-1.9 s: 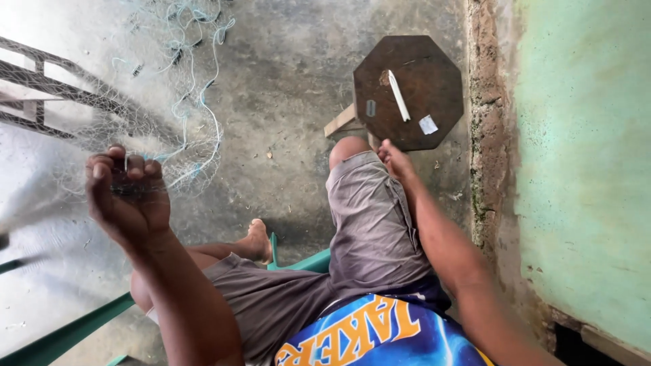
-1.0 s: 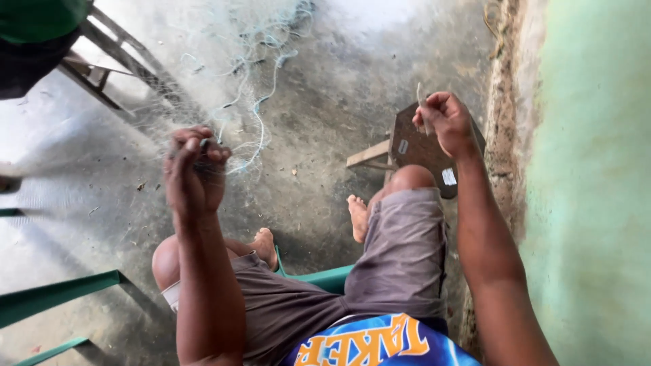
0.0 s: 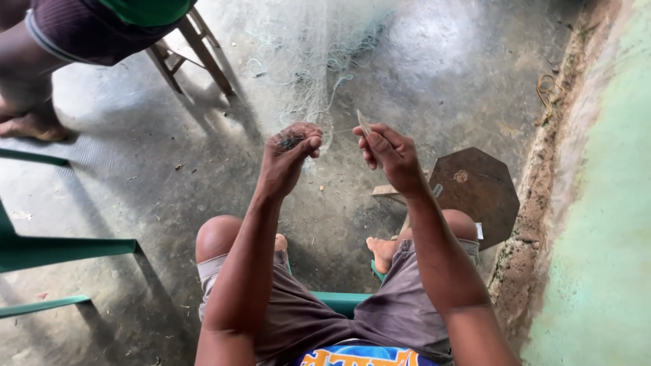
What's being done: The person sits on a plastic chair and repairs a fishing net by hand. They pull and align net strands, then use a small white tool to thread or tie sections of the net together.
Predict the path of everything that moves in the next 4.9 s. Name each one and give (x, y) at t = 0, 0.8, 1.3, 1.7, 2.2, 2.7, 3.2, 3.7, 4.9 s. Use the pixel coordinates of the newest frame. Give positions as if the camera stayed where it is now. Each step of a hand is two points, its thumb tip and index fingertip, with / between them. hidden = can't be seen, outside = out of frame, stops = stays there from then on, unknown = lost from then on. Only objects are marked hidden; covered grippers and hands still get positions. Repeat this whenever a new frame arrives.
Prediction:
white netting needle: (366, 132) (509, 116) (368, 129) (403, 144) (407, 144) (402, 145) (393, 146) (381, 145) (312, 152)
fishing net with blue cord and weights: (307, 81) (305, 89) (309, 90) (328, 91) (337, 98) (332, 98) (331, 98) (319, 96) (274, 79)
left hand: (320, 139)/(318, 139) (315, 143)/(312, 140) (310, 160)/(308, 149) (313, 140)/(306, 137) (325, 139)/(318, 130) (309, 128)/(308, 127) (306, 127)/(303, 124) (306, 136)/(291, 137) (269, 140)/(269, 136)
right hand: (372, 135)/(359, 133) (538, 116)/(532, 91) (356, 128)/(339, 118) (379, 145)/(379, 145) (381, 142)/(382, 143) (377, 143)/(377, 145) (366, 147)/(367, 148) (355, 145)/(356, 146) (307, 158)/(315, 149)

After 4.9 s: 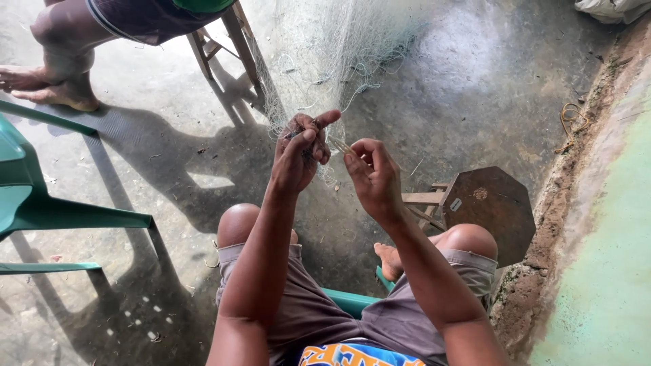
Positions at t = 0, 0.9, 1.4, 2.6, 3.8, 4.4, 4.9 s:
white netting needle: (348, 150) (341, 140) (342, 136) (408, 107) (358, 162) (363, 174) (375, 164)
left hand: (312, 133)/(312, 130) (324, 137)/(326, 136) (330, 134)/(331, 134) (333, 131)/(330, 130) (332, 137)/(329, 137) (332, 136)/(331, 136) (333, 149)/(331, 146)
right hand: (345, 155)/(353, 148) (345, 143)/(349, 141) (334, 136)/(348, 123) (417, 101)/(408, 97) (346, 157)/(339, 157) (331, 174)/(331, 172) (349, 153)/(352, 154)

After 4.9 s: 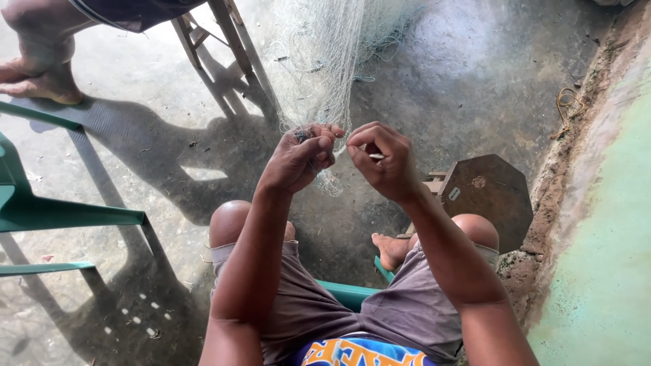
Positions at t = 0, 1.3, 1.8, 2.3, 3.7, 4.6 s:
white netting needle: (374, 156) (368, 182) (335, 179) (357, 142) (421, 164) (433, 180)
right hand: (348, 144)/(350, 146) (378, 164)/(368, 154) (336, 161)/(330, 159) (362, 124)/(365, 117) (405, 169)/(398, 161) (410, 177)/(402, 176)

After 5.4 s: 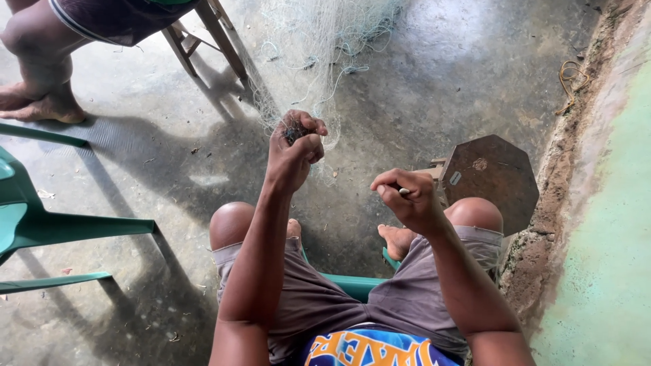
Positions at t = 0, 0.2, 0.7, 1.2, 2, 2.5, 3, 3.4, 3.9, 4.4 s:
white netting needle: (403, 190) (399, 191) (405, 200) (371, 205) (355, 207) (363, 111) (242, 148) (362, 116) (386, 102) (381, 91)
fishing net with blue cord and weights: (307, 69) (306, 69) (308, 70) (300, 71) (298, 74) (299, 68) (312, 48) (320, 53) (347, 35) (350, 37)
left hand: (320, 137)/(310, 125) (322, 133)/(309, 121) (324, 131)/(306, 127) (321, 131)/(305, 128) (315, 133)/(298, 127) (321, 128)/(298, 128) (324, 125)/(306, 126) (343, 114)/(322, 111) (364, 102)/(343, 99) (366, 101)/(348, 98)
right hand: (380, 187)/(373, 190) (378, 187)/(369, 189) (375, 191)/(369, 196) (352, 198)/(344, 200) (339, 198)/(332, 198) (341, 104)/(340, 93) (253, 123)/(250, 129) (361, 123)/(352, 112) (377, 113)/(380, 94) (374, 98)/(381, 89)

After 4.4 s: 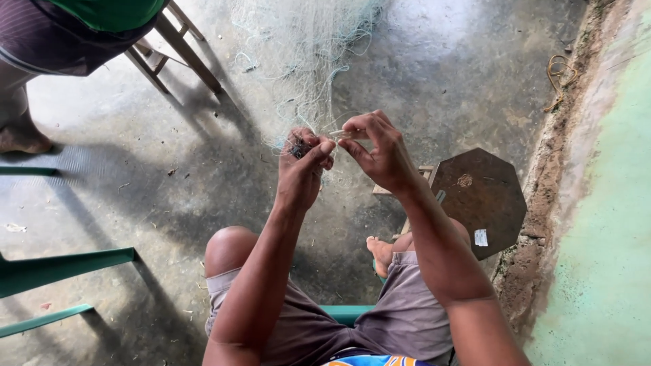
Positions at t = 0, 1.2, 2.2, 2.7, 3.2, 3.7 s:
white netting needle: (346, 133) (325, 149) (345, 151) (344, 146) (369, 141) (368, 147)
fishing net with blue cord and weights: (308, 76) (293, 87) (295, 92) (294, 92) (311, 91) (322, 92)
left hand: (331, 144)/(312, 139) (335, 157)/(317, 152) (330, 152)/(309, 148) (328, 153)/(308, 148) (349, 151)/(331, 143) (358, 153)/(341, 145)
right hand: (339, 141)/(345, 132) (321, 155)/(324, 140) (345, 157)/(341, 142) (343, 151)/(338, 138) (366, 147)/(364, 137) (363, 151)/(361, 140)

